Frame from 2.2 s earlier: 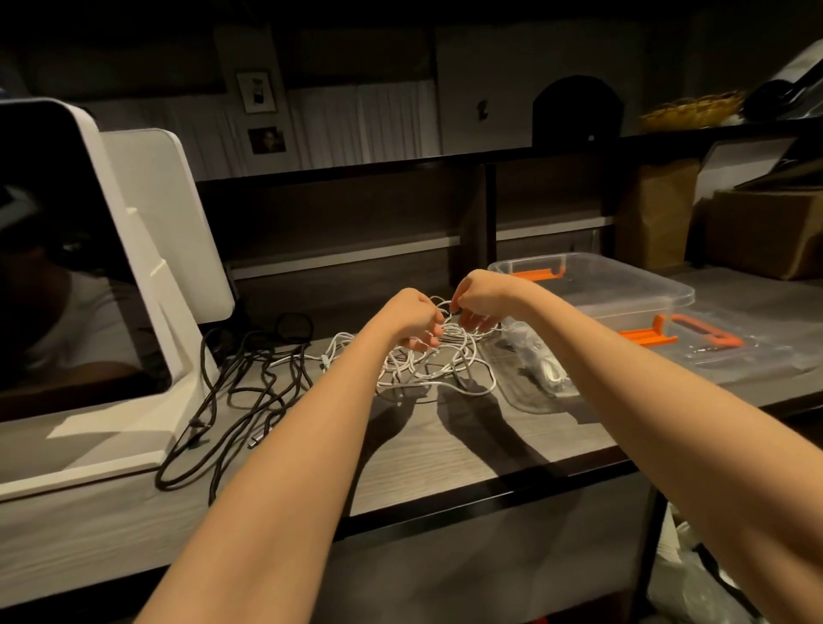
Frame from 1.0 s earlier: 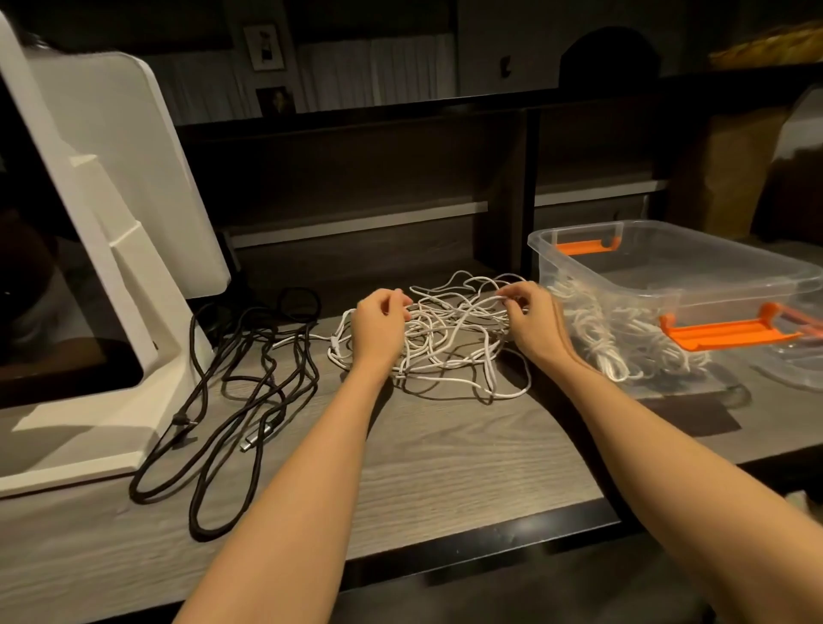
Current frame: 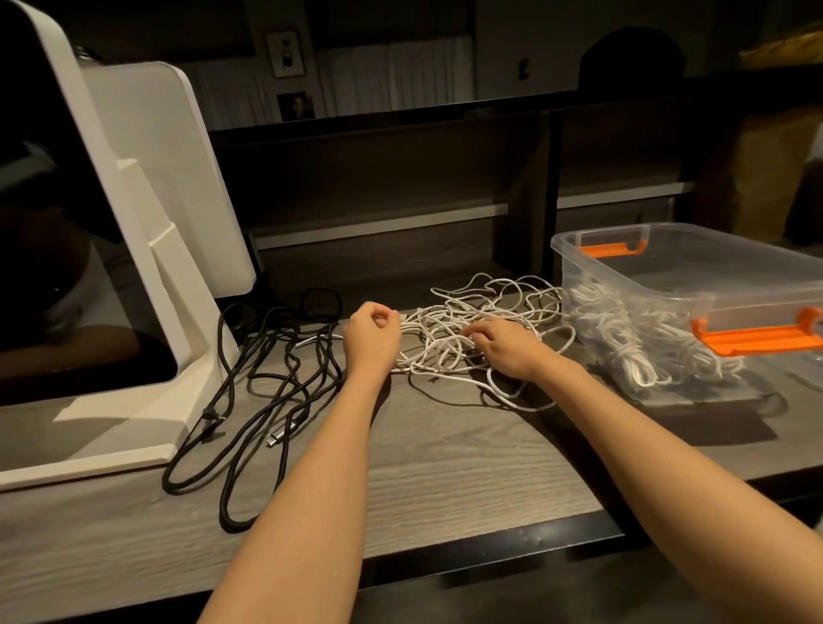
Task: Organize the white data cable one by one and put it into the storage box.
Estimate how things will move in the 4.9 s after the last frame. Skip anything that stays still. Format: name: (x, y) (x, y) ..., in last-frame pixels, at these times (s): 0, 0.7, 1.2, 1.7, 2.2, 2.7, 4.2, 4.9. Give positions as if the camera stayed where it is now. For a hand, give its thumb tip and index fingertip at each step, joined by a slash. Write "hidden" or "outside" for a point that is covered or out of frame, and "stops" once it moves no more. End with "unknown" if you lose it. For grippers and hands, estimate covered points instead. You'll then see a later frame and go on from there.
white data cable: (437, 338) (456, 333) (469, 330) (462, 314) (438, 320) (437, 328) (502, 321) (456, 319)
left hand: (390, 312)/(396, 315) (421, 330)/(429, 307) (442, 308)/(449, 313) (452, 284)/(472, 296) (380, 276)/(416, 276) (386, 280)/(413, 295) (487, 307)/(471, 340) (434, 293)/(442, 329)
right hand: (471, 329)/(458, 329) (499, 325)/(493, 316) (512, 294)/(506, 295) (468, 309)/(467, 329) (478, 330)/(489, 337) (484, 314)/(480, 333) (490, 284)/(484, 309) (482, 282)/(464, 301)

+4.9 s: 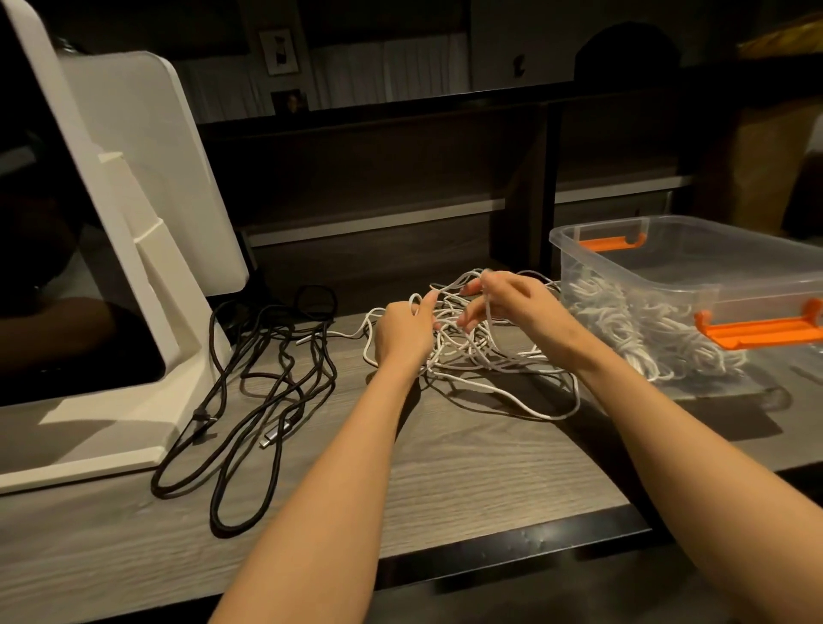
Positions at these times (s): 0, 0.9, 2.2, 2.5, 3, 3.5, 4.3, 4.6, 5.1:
white data cable: (453, 315) (439, 301) (454, 328) (467, 315) (429, 310) (429, 321) (425, 313) (431, 316) (434, 328)
left hand: (429, 289)/(438, 325) (406, 270)/(450, 310) (460, 277)/(468, 336) (469, 283)/(462, 324) (395, 276)/(424, 263) (400, 265)/(433, 308) (413, 271)/(451, 295) (406, 270)/(440, 282) (411, 273)/(449, 317)
right hand: (479, 276)/(461, 297) (473, 302)/(464, 321) (468, 301)/(476, 276) (491, 276)/(499, 260) (482, 334)/(487, 340) (472, 289)/(483, 296) (468, 315)/(472, 325) (482, 326)/(479, 324) (458, 314)/(468, 281)

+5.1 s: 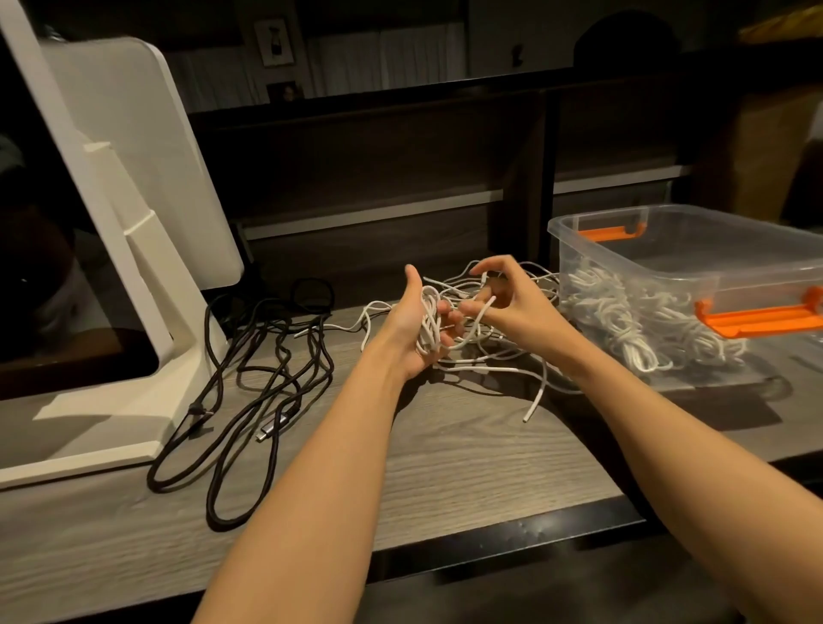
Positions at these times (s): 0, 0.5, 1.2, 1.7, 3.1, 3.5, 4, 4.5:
white data cable: (432, 319) (455, 322) (428, 317) (433, 315) (447, 325) (455, 323) stops
left hand: (408, 265)/(448, 308) (449, 266)/(470, 327) (427, 266)/(454, 297) (420, 260)/(438, 295) (422, 282)/(431, 299) (461, 290)/(467, 316) (445, 270)/(442, 306) (452, 290)/(451, 312)
right hand: (456, 305)/(466, 272) (468, 290)/(464, 272) (477, 313)/(478, 316) (518, 305)/(494, 304) (447, 341)/(456, 349) (457, 297)/(450, 309) (461, 332)/(453, 335) (447, 312)/(451, 326)

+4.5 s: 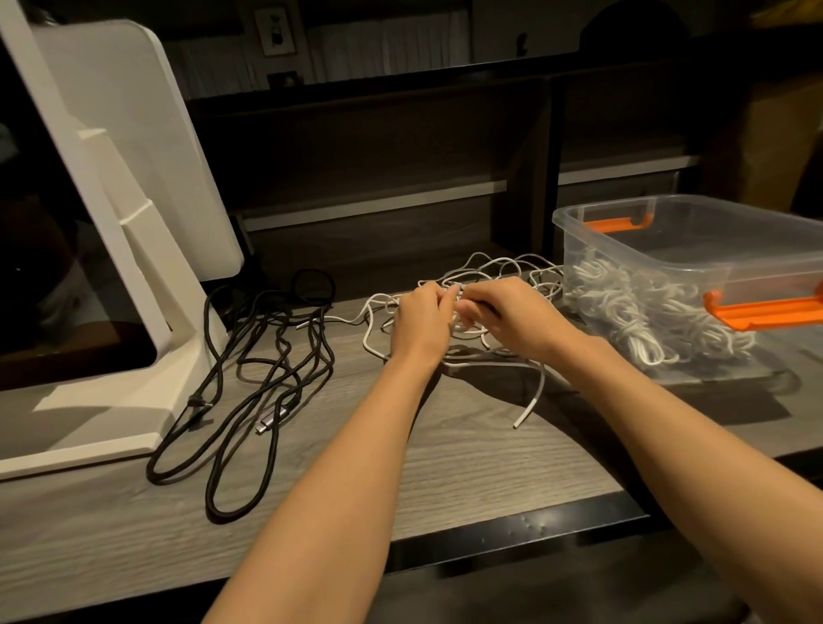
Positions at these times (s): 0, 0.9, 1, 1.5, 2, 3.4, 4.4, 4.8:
white data cable: (458, 309) (469, 312) (469, 313) (468, 313) (459, 308) (479, 311) (484, 303) (480, 304)
left hand: (454, 282)/(453, 304) (487, 296)/(482, 303) (480, 290)/(478, 303) (465, 289)/(479, 307) (454, 285)/(464, 310) (483, 303)/(484, 300) (502, 313)/(492, 274) (496, 311)/(490, 277)
right hand: (450, 304)/(453, 318) (474, 299)/(481, 308) (475, 302)/(484, 310) (470, 330)/(474, 326) (478, 306)/(465, 316) (479, 317)/(487, 332) (482, 298)/(487, 309) (482, 300)/(479, 298)

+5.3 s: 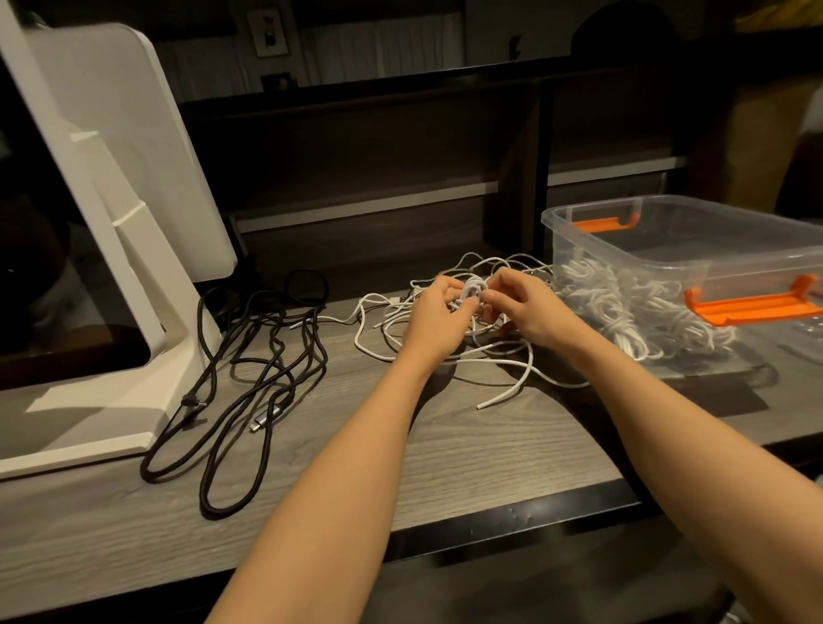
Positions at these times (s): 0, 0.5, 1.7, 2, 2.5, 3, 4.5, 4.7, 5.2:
white data cable: (472, 295) (477, 308) (643, 255) (628, 306) stops
white data cable: (495, 352) (495, 352) (495, 352) (495, 352) (495, 352) (506, 352) (449, 311) (464, 309) (482, 304)
left hand: (477, 295)/(472, 289) (477, 313)/(481, 297) (600, 217)/(622, 236) (596, 204)/(604, 209) (493, 226)/(516, 235) (532, 329)/(519, 352) (407, 277)/(440, 294) (442, 272)/(470, 304) (500, 291)/(490, 318)
right hand: (480, 291)/(478, 299) (478, 292)/(479, 311) (661, 253)/(661, 253) (646, 206)/(637, 217) (542, 226)/(533, 234) (536, 310)/(514, 323) (488, 292)/(488, 289) (472, 293)/(476, 291) (490, 288)/(481, 278)

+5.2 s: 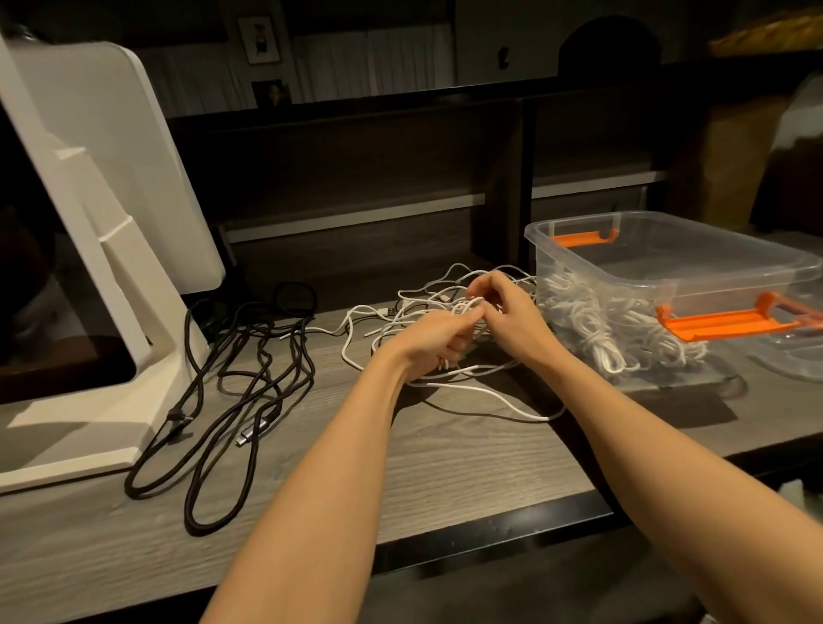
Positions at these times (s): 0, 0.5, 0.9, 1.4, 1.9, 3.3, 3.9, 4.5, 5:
white data cable: (468, 315) (444, 311) (428, 302) (431, 316) (458, 317) (439, 323) (457, 318) (415, 315) (452, 328)
left hand: (483, 304)/(474, 331) (423, 285)/(440, 286) (405, 275)/(425, 270) (409, 284)/(423, 300) (454, 280)/(466, 330) (415, 281)/(436, 315) (449, 285)/(454, 327) (389, 271)/(415, 291) (455, 288)/(466, 334)
right hand: (474, 301)/(465, 291) (467, 310)/(467, 321) (487, 318)/(491, 316) (479, 297)/(482, 307) (458, 301)/(463, 290) (450, 311)/(457, 303) (483, 304)/(479, 304) (493, 308)/(492, 305) (469, 298)/(470, 300)

